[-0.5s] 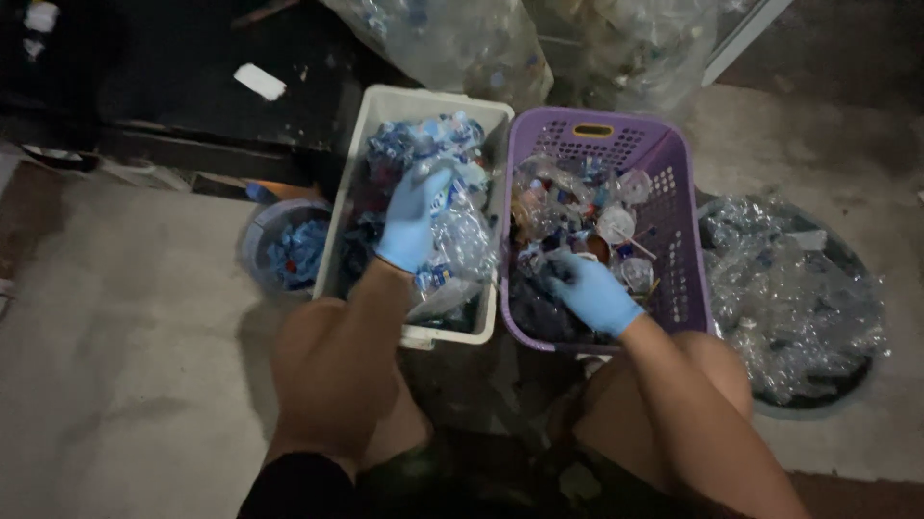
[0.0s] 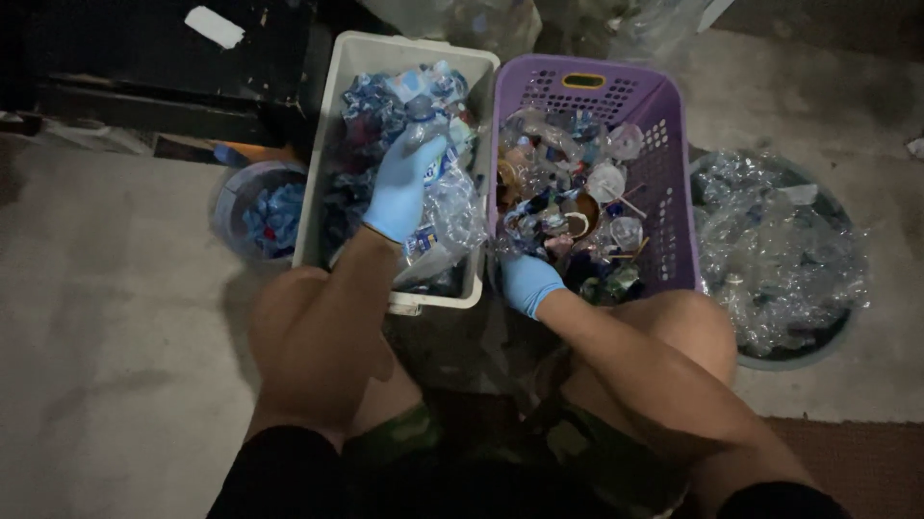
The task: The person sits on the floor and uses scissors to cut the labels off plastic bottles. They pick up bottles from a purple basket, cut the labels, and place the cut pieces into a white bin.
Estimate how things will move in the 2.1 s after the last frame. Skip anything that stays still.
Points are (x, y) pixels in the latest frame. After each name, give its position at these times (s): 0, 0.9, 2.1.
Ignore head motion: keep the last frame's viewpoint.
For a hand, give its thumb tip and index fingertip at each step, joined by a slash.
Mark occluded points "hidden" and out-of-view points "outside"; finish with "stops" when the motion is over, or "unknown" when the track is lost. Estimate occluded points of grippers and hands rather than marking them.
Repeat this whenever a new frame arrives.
clear plastic Aqua bottle: (445, 195) (499, 234) (520, 208)
left hand: (448, 138)/(443, 121) (518, 184)/(493, 160) (495, 188)/(494, 184)
right hand: (496, 275)/(504, 268) (521, 206)/(516, 191) (540, 188)/(536, 196)

